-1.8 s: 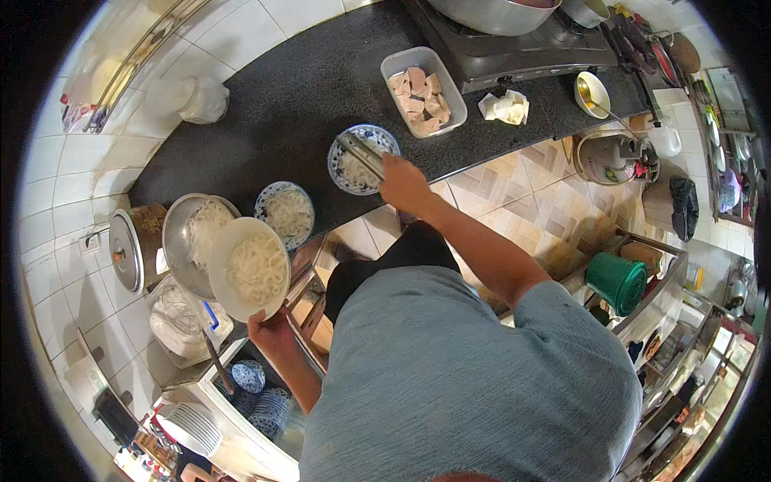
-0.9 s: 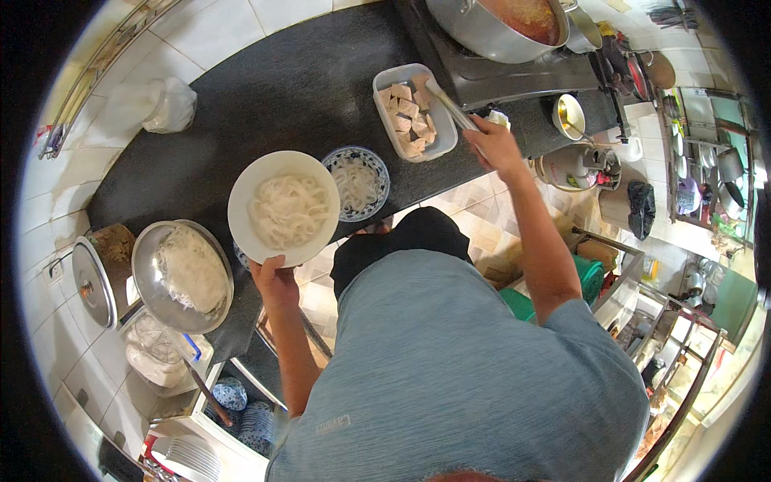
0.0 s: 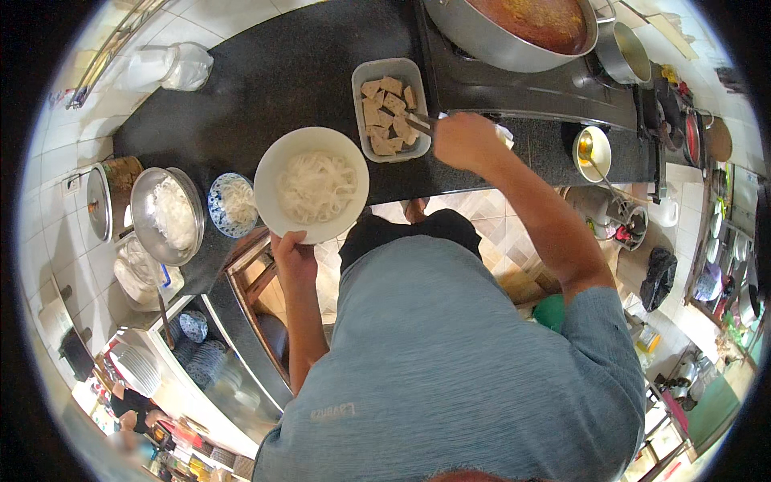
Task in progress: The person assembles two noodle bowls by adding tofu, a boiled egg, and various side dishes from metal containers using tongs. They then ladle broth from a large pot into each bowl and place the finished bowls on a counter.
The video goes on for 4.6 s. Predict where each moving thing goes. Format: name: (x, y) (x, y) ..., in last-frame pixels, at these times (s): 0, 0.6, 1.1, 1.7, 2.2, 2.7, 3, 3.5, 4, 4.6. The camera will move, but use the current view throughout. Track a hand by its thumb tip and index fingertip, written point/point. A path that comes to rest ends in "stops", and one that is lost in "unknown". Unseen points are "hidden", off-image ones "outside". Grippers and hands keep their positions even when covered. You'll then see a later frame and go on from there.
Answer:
metal tongs: (419, 122) (552, 53) (436, 107) (417, 115) (384, 130) (356, 160) (349, 164) (360, 171) (517, 296) (550, 381)
white bowl of noodles: (312, 186) (273, 191) (245, 188) (233, 200) (241, 109) (269, 83) (270, 79) (270, 79) (270, 79) hidden
blue patterned bowl of noodles: (318, 162) (318, 162) (318, 162) (318, 162) (318, 162) (318, 162) (318, 162) (329, 158) (486, 250) (552, 322)
pale pork roll slices: hidden hidden hidden hidden (338, 125) (317, 161) (315, 159) (337, 162) (482, 251) (544, 322)
left hand: (299, 236)/(285, 204) (270, 233)/(262, 207) (245, 223)/(243, 206) (237, 236)/(234, 216) (246, 137)/(241, 120) (273, 109)/(267, 95) (280, 125)/(272, 112) (311, 185)/(312, 161) (452, 257)/(466, 232) (543, 313)/(555, 303)
right hand: (445, 144)/(449, 141) (568, 100)/(574, 82) (449, 123)/(457, 96) (436, 132)/(442, 124) (407, 148)/(404, 132) (371, 182)/(377, 158) (362, 187)/(365, 166) (377, 199)/(380, 171) (512, 326)/(523, 305) (532, 394)/(540, 388)

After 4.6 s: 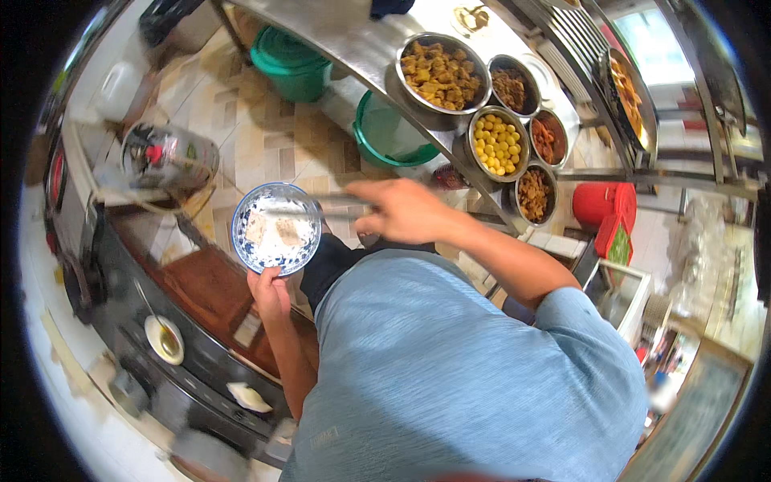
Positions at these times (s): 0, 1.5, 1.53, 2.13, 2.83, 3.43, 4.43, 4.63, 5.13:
metal tongs: (325, 206) (508, 145) (498, 146) (556, 95) (570, 213) (535, 150) (468, 92) (481, 74) (514, 72)
blue patterned bowl of noodles: (276, 229) (425, 112) (422, 111) (332, 106) (295, 102) (301, 99) (324, 93) (321, 96) (369, 67)
pale pork roll slices: (286, 229) (426, 127) (424, 127) (343, 118) (308, 114) (314, 110) (338, 104) (354, 93) (381, 77)
small yellow boiled egg: hidden (485, 95) (471, 96) (359, 94) (321, 86) (327, 84) (336, 77) (354, 69) (384, 56)
yellow-brown meat chunk: hidden (420, 108) (418, 107) (329, 103) (292, 99) (297, 96) (316, 98) (334, 86) (367, 66)
left hand: (277, 271)/(260, 244) (392, 115)/(399, 100) (388, 118)/(396, 101) (307, 133)/(310, 109) (271, 133)/(277, 115) (276, 129)/(281, 107) (317, 132)/(300, 110) (321, 131)/(315, 118) (368, 87)/(358, 77)
right hand: (362, 229)/(350, 192) (523, 182)/(528, 169) (518, 182)/(523, 169) (564, 123)/(568, 120) (577, 234)/(584, 234) (548, 185)/(558, 172) (487, 107)/(493, 102) (494, 87)/(492, 82) (521, 88)/(523, 88)

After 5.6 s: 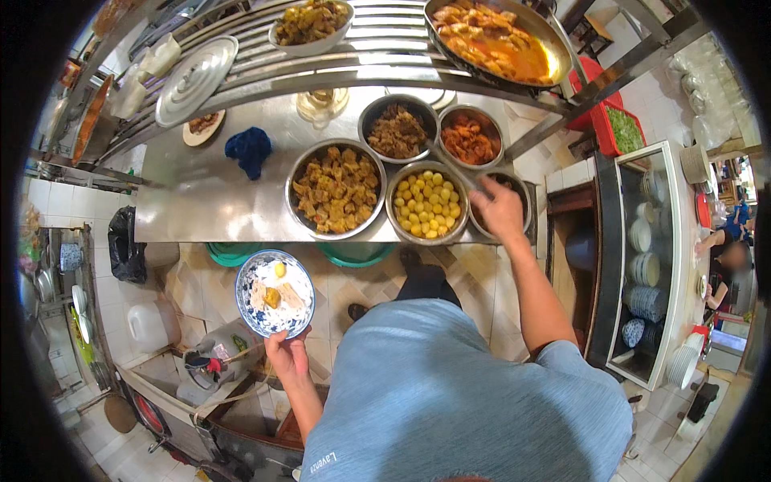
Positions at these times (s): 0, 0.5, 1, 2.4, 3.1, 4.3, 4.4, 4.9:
metal tongs: (458, 171) (458, 149) (457, 179) (360, 228) (547, 34) (444, 212) (404, 270) (370, 294)
blue patterned bowl of noodles: (275, 295) (276, 305) (289, 314) (285, 319) (285, 266) (343, 239) (342, 248) (334, 279)
pale pork roll slices: (290, 296) (290, 305) (302, 315) (299, 319) (301, 279) (355, 254) (354, 269) (345, 297)
small yellow boiled egg: (279, 270) (281, 281) (292, 290) (286, 294) (306, 241) (362, 219) (360, 229) (350, 259)
yellow-brown meat chunk: (272, 296) (273, 308) (285, 317) (281, 322) (276, 266) (333, 242) (330, 249) (319, 277)
orange sauced fish piece: hidden hidden hidden hidden hidden (364, 194) (330, 268) (326, 304)
left hand: (283, 334)/(271, 309) (284, 344)/(274, 321) (295, 351)/(280, 328) (296, 357)/(279, 337) (266, 322)/(260, 279) (324, 288)/(315, 244) (325, 293)/(315, 250) (317, 321)/(303, 280)
right hand: (472, 194)/(482, 179) (474, 168)/(485, 154) (472, 198)/(479, 179) (387, 232)/(380, 209) (569, 54)/(584, 53) (513, 244)/(505, 204) (453, 292)/(448, 257) (408, 318)/(408, 286)

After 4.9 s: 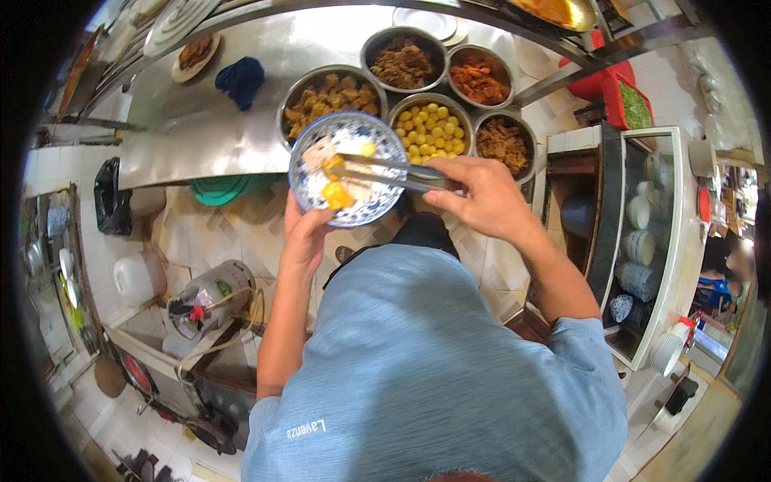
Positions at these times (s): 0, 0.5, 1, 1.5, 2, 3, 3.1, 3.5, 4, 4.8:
metal tongs: (392, 172) (506, 87) (487, 85) (478, 108) (434, 180) (416, 228) (461, 208) (536, 184) (457, 119) (455, 156)
blue patterned bowl of noodles: (348, 169) (332, 178) (338, 190) (347, 188) (350, 194) (340, 217) (342, 218) (341, 218) (349, 222) (346, 224)
pale pork roll slices: (358, 189) (343, 189) (348, 201) (359, 197) (363, 202) (349, 227) (351, 227) (352, 227) (361, 228) (359, 228)
small yellow boiled egg: (367, 149) (349, 158) (352, 169) (364, 165) (368, 169) (358, 191) (361, 191) (361, 189) (370, 189) (362, 190)
yellow-brown meat chunk: (333, 166) (327, 172) (335, 182) (341, 183) (342, 192) (338, 213) (340, 214) (339, 217) (342, 224) (339, 229)
orange sauced fish piece: (337, 195) (325, 205) (330, 215) (340, 213) (342, 220) (331, 240) (333, 241) (335, 243) (342, 248) (343, 252)
orange shrimp: hidden hidden hidden (442, 103) (380, 190) (377, 221) (369, 213) stops
left hand: (327, 211)/(314, 172) (317, 221)/(307, 186) (324, 232)/(314, 197) (333, 234)/(322, 197) (333, 243)/(321, 203) (326, 261)/(314, 227) (328, 263)/(315, 228) (328, 267)/(318, 230) (337, 276)/(319, 236) (339, 280)/(320, 243)
right hand: (430, 199)/(431, 169) (518, 110)/(526, 98) (503, 96)/(504, 87) (505, 131)/(505, 119) (468, 207)/(471, 174) (455, 251)/(454, 218) (492, 237)/(495, 205) (547, 211)/(560, 196) (478, 132)/(484, 120) (503, 184)/(500, 162)

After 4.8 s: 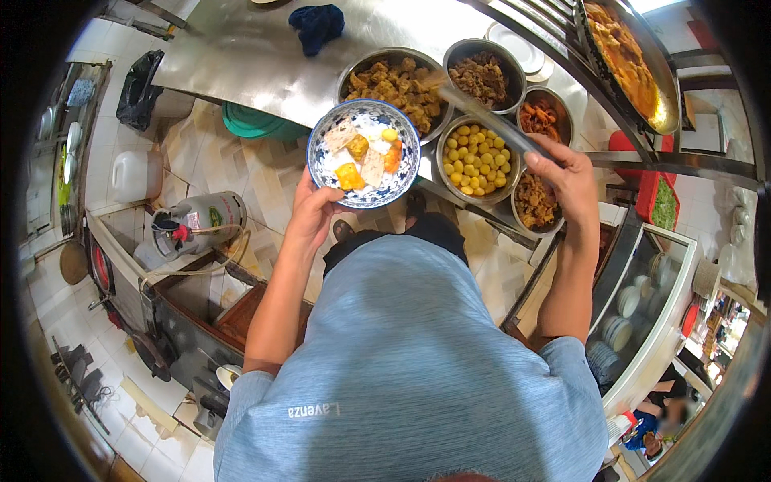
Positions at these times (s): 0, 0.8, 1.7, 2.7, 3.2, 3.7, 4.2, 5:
metal tongs: (492, 120) (401, 161) (362, 83) (208, 41) (205, 84) (184, 73) (189, 46) (180, 77)
blue patterned bowl of noodles: (364, 153) (375, 200) (392, 197) (393, 138) stops
blue patterned bowl of noodles: hidden hidden (481, 291) (481, 291) (480, 170) (362, 129) (260, 74) (320, 102)
pale pork roll slices: (372, 166) (388, 207) (396, 195) (387, 137) stops
small yellow boiled egg: (389, 135) hidden hidden (373, 152) stops
yellow-brown meat chunk: (358, 147) (367, 194) hidden hidden hidden hidden hidden hidden
orange sauced fish piece: (349, 177) (371, 226) (407, 203) (402, 134) stops
orange shrimp: (393, 157) (401, 194) (388, 186) (376, 137) stops
yellow fried tofu slice: hidden hidden hidden hidden hidden (195, 61) (195, 34) (327, 68)
left hand: (338, 193)/(333, 155) (368, 243)/(346, 215) (418, 197)/(401, 219) (483, 148)/(474, 158) (487, 149)/(485, 172) (397, 96)/(384, 129) (285, 66)/(270, 100) (358, 114)/(345, 140)
right hand: (527, 158)/(529, 145) (447, 169)/(436, 144) (383, 61)/(372, 67) (209, 22)/(214, 27) (200, 72)/(203, 74) (182, 51)/(183, 59) (191, 21)/(192, 31) (175, 58)/(180, 64)

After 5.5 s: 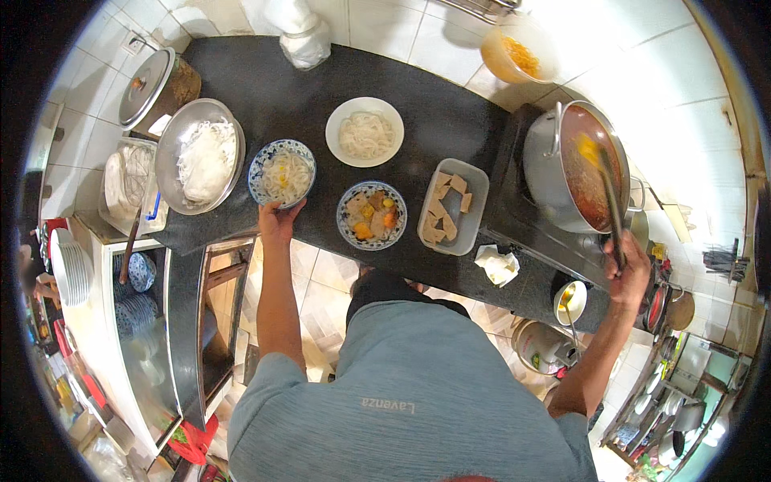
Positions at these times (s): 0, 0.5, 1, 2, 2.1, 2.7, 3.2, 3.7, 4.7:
metal tongs: (611, 205) (379, 129) (599, 184) (626, 177) (621, 182) (628, 268) (551, 419) outside outside
white bowl of noodles: (365, 133) (365, 133) (365, 133) (505, 148) (514, 148) (596, 202) (565, 342) (504, 463) outside
blue patterned bowl of noodles: (282, 174) (278, 166) (286, 149) (286, 149) (286, 149) (286, 149) hidden hidden hidden
yellow fried tofu slice: (283, 178) (277, 168) (287, 154) (287, 154) (287, 154) (287, 154) hidden hidden hidden
yellow fried tofu slice: (588, 149) (358, 123) (354, 120) (496, 132) (507, 132) (600, 187) (572, 339) (511, 466) outside
half-round fried tofu slice: hidden hidden hidden (620, 145) (610, 152) (633, 227) (544, 348) (493, 465) outside
left hand: (280, 204)/(271, 185) (274, 197)/(273, 184) (323, 145)/(325, 143) (454, 172)/(458, 139) (465, 172)/(468, 138) (583, 196)/(579, 168) (566, 336)/(566, 328) (517, 462)/(518, 456) outside
right hand: (627, 233)/(615, 229) (381, 142)/(397, 146) (613, 205)/(601, 210) (639, 201)/(633, 201) (632, 204)/(626, 204) (630, 305)/(623, 297) (532, 430)/(534, 426) outside outside

